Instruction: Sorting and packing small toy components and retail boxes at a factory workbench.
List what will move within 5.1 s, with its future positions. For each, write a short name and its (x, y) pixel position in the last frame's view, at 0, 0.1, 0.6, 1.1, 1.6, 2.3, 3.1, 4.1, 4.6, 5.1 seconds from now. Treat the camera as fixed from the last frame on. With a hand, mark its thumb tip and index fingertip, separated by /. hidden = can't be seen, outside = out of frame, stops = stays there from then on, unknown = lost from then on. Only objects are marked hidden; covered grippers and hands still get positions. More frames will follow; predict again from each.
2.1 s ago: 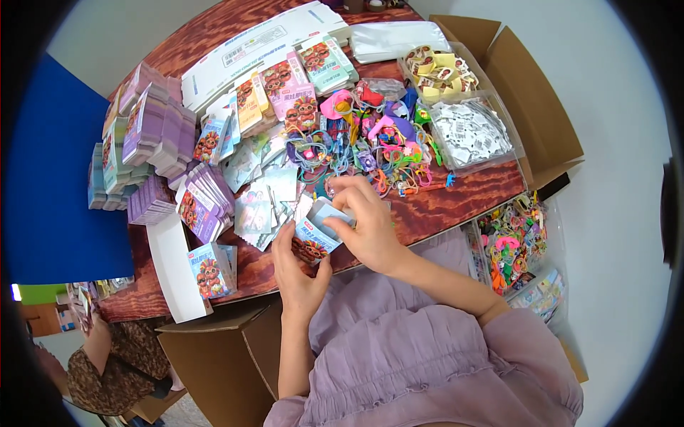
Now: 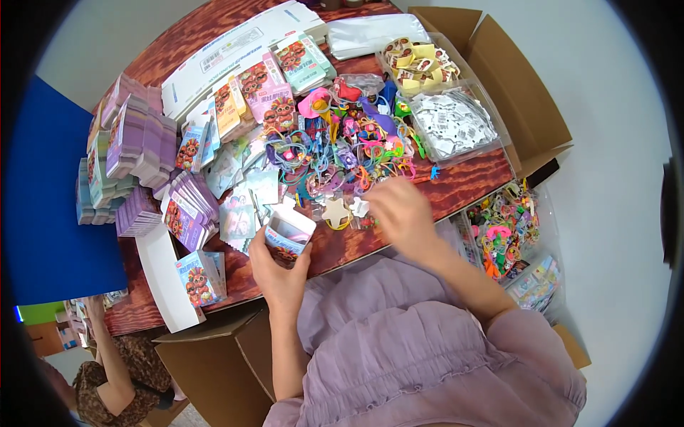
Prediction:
light blue cartoon retail box: (286, 237) (284, 237) (298, 228) (304, 221) (348, 231) (318, 229) (315, 221) (318, 225) (311, 225) (315, 220)
small pink toy with cord: hidden (397, 185) (377, 141) (354, 143) (345, 156) (317, 209) hidden hidden hidden hidden
small cartoon sticker: hidden hidden hidden hidden hidden hidden hidden (445, 75) (449, 91) (454, 110)
left hand: (306, 246)/(267, 225) (305, 244)/(265, 225) (317, 241)/(278, 217) (320, 237)/(281, 211) (356, 261)/(341, 205) (333, 237)/(300, 207) (331, 237)/(295, 208) (336, 245)/(302, 209) (328, 245)/(294, 212) (330, 240)/(297, 206)
right hand: (370, 212)/(371, 203) (403, 189)/(404, 183) (387, 129)/(389, 134) (346, 126)/(347, 127) (346, 133)/(343, 134) (323, 205)/(320, 196) (387, 172)/(385, 165) (446, 85)/(445, 85) (426, 111)/(422, 109) (459, 114)/(460, 116)

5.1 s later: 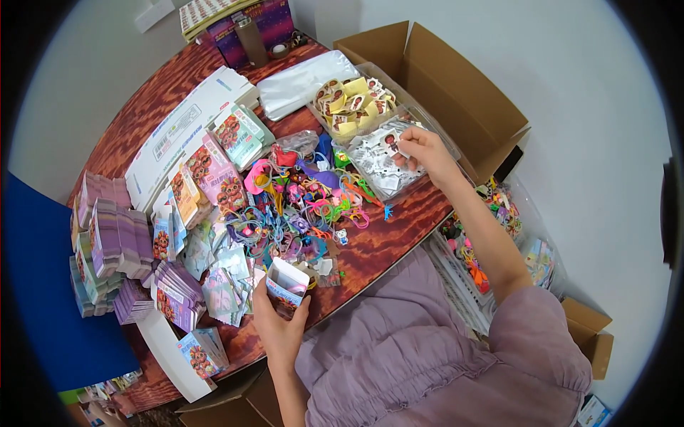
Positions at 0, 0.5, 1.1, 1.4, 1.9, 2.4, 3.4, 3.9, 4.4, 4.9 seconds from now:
light blue cartoon retail box: (285, 286) (312, 270) (291, 282) (277, 280) (278, 287) (301, 293) (306, 304) (312, 302) stops
small cartoon sticker: (391, 142) (346, 215) (283, 269) hidden hidden hidden hidden hidden hidden hidden
left hand: (304, 301)/(266, 278) (320, 291)/(285, 265) (306, 289)/(267, 272) (301, 286)/(253, 280) (308, 298)/(254, 284) (298, 304)/(267, 277) (309, 318)/(285, 286) (313, 314)/(286, 285) stops
right hand: (397, 145)/(399, 146) (355, 210)/(356, 210) (295, 274)/(284, 266) (293, 280)/(280, 271) (302, 293)/(292, 271) (309, 275)/(296, 260) (320, 294)/(305, 287) (314, 293)/(313, 287) (331, 287)/(327, 279) (326, 275)/(320, 267)

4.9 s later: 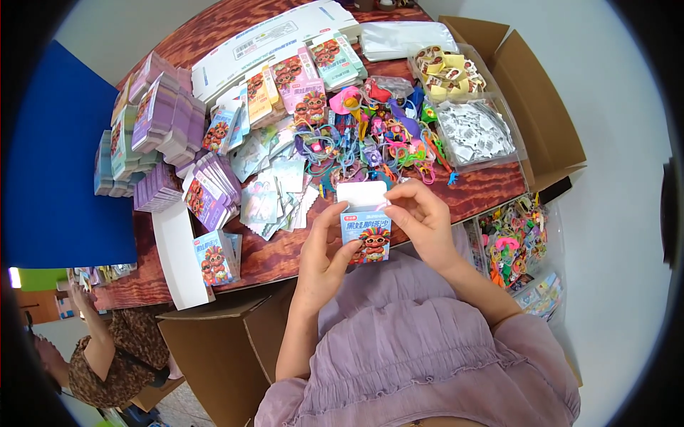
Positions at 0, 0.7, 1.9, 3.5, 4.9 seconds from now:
light blue cartoon retail box: (366, 232) (373, 238) (375, 257) (357, 248) (198, 267)
left hand: (358, 244)/(344, 205) (363, 247)/(344, 210) (366, 251)/(363, 229) (337, 236)/(332, 222) unknown
right hand: (388, 209)/(385, 200) (380, 219)/(378, 213) (383, 242)/(376, 233) (372, 238)/(366, 223) (293, 266)/(288, 265)

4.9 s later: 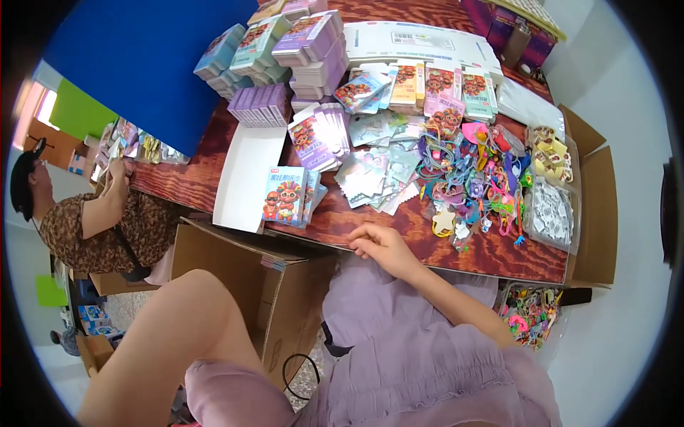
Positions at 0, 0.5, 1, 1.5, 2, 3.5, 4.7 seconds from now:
light blue cartoon retail box: (358, 91) (358, 91) (370, 88) (388, 163) (369, 220) (403, 232) (385, 206)
pale flat packet: hidden hidden hidden hidden (404, 166) (433, 233) hidden
right hand: (359, 241)/(352, 239) (390, 214)/(381, 211) (374, 92)/(387, 65) (400, 170)/(400, 143) (383, 204)/(379, 195) (432, 223)/(434, 216) (498, 179)/(496, 172)

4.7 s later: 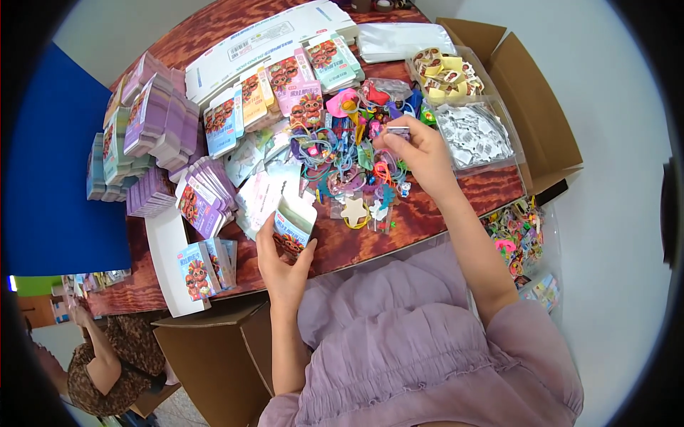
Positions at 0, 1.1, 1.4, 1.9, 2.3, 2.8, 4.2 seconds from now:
light blue cartoon retail box: (293, 227) (306, 223) (325, 213) (332, 219) (331, 221) (328, 222) (325, 226)
purple toy with pink cord: (397, 132) (401, 111) (393, 125) (348, 189) (345, 194) (345, 200) hidden
left hand: (311, 244)/(273, 216) (322, 245)/(285, 212) (330, 234)/(300, 201) (339, 238)/(313, 205) (338, 240)/(310, 206) stops
right hand: (386, 138)/(381, 132) (383, 115)/(375, 124) (377, 127)/(370, 141) (344, 197)/(344, 187) (347, 195)/(350, 187) (339, 203)/(342, 197) (342, 216)/(338, 200)

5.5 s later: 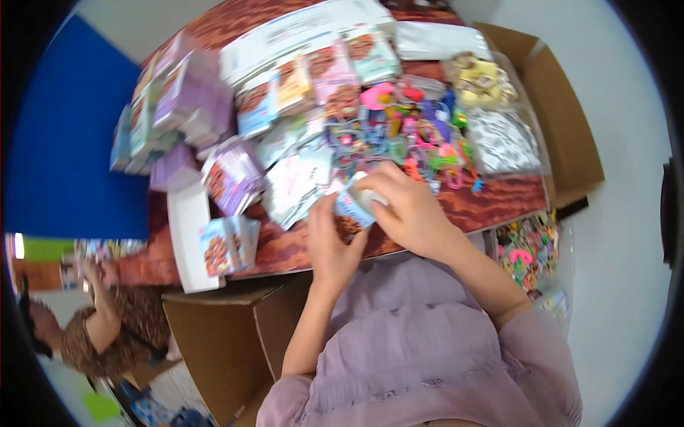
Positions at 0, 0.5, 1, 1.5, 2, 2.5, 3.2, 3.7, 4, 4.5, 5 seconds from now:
light blue cartoon retail box: (354, 208) (380, 203) (396, 197) (377, 193) (367, 192) (366, 197) (389, 191) (386, 180) (398, 187) hidden hidden
strip of cartoon stickers: hidden hidden hidden hidden (509, 82) (489, 90) (501, 81) (515, 66) (508, 64) (516, 75) (500, 87)
left hand: (365, 228)/(338, 193) (386, 218)/(370, 182) (400, 220)/(380, 182) (379, 220)/(359, 178) (376, 218)/(350, 180) (370, 223)/(348, 182) (394, 219)/(370, 178) (388, 192)/(368, 151) (485, 108)/(475, 61) (490, 87)/(485, 91) (505, 100)/(499, 102)
right hand: (378, 203)/(365, 187) (409, 201)/(406, 196) (510, 150)/(514, 147) (521, 149)/(524, 145) (504, 106)/(505, 107) (479, 95)/(485, 95) (511, 76)/(504, 84) (532, 60)/(521, 62) (526, 56)/(516, 59) (539, 71)/(531, 78) (506, 90)/(506, 104)

